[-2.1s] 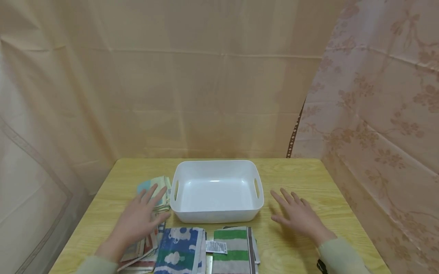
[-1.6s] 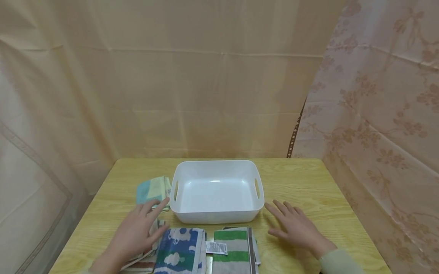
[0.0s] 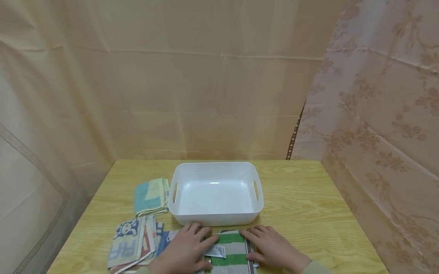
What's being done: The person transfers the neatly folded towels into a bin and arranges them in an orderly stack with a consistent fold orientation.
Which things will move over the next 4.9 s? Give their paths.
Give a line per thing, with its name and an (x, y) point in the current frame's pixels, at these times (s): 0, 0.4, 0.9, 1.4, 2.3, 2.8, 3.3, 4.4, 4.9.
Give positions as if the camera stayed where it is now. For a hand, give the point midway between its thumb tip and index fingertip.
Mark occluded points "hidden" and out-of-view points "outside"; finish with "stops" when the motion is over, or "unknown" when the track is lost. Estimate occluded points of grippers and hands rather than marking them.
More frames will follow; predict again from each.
green and gray striped towel: (233, 253) (233, 253) (232, 253) (232, 254) (232, 254) (232, 252) (233, 248) (230, 236) (229, 232)
left hand: (219, 252) (219, 251) (220, 252) (224, 250) (224, 249) (223, 245) (223, 244) (224, 232) (223, 227)
right hand: (241, 243) (240, 244) (239, 247) (240, 249) (239, 248) (242, 244) (245, 241) (245, 231) (245, 225)

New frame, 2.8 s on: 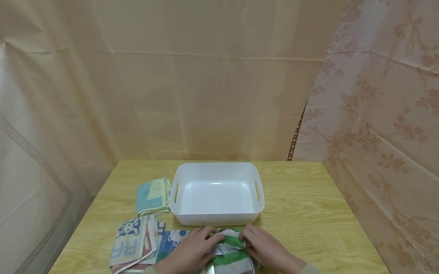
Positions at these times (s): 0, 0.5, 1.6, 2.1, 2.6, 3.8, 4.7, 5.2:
green and gray striped towel: (233, 252) (234, 248) (231, 236) (230, 231) (230, 228) (231, 223) (229, 220) (228, 216)
left hand: (223, 245) (224, 244) (225, 232) (224, 227) (224, 224) (226, 217) (225, 213) (225, 211)
right hand: (243, 244) (246, 241) (246, 231) (245, 225) (246, 220) (245, 204) (243, 200) (245, 198)

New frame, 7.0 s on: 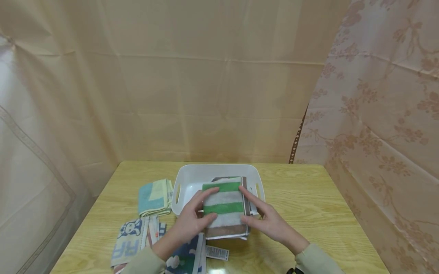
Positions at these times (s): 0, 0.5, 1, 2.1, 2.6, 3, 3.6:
green and gray striped towel: (226, 208) (225, 205) (224, 203) (223, 192) (222, 187) (220, 183) (220, 183)
left hand: (219, 200) (220, 198) (219, 196) (219, 185) (218, 180) (216, 177) (215, 178)
right hand: (242, 200) (241, 199) (240, 195) (237, 184) (235, 179) (233, 175) (231, 176)

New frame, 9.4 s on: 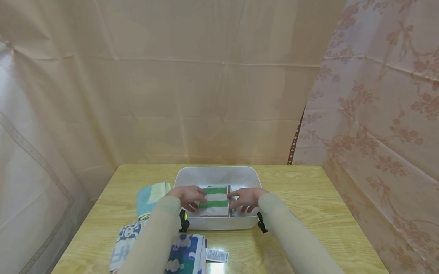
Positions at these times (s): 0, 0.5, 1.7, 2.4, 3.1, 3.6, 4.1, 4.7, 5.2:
left hand: (208, 199) (208, 194) (210, 204) (194, 228) (173, 236) (170, 243) (175, 246) (178, 251) (181, 251)
right hand: (229, 202) (232, 197) (234, 196) (232, 213) (228, 237) (228, 244) (227, 249) (226, 251) (225, 252)

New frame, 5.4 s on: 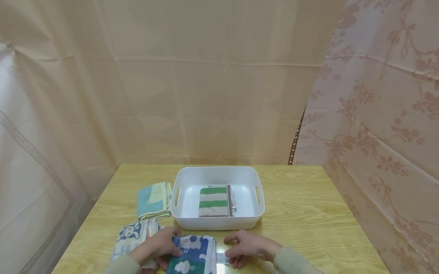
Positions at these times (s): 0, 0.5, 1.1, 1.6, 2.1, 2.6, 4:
blue cartoon-patterned towel: (193, 255) (200, 255) (208, 255) (212, 255) (214, 254) stops
left hand: (183, 249) (191, 248) (198, 247) (200, 245) (205, 246) (208, 250) (210, 247)
right hand: (224, 250) (224, 249) (225, 249) (229, 249) (231, 245) (231, 241) (229, 246)

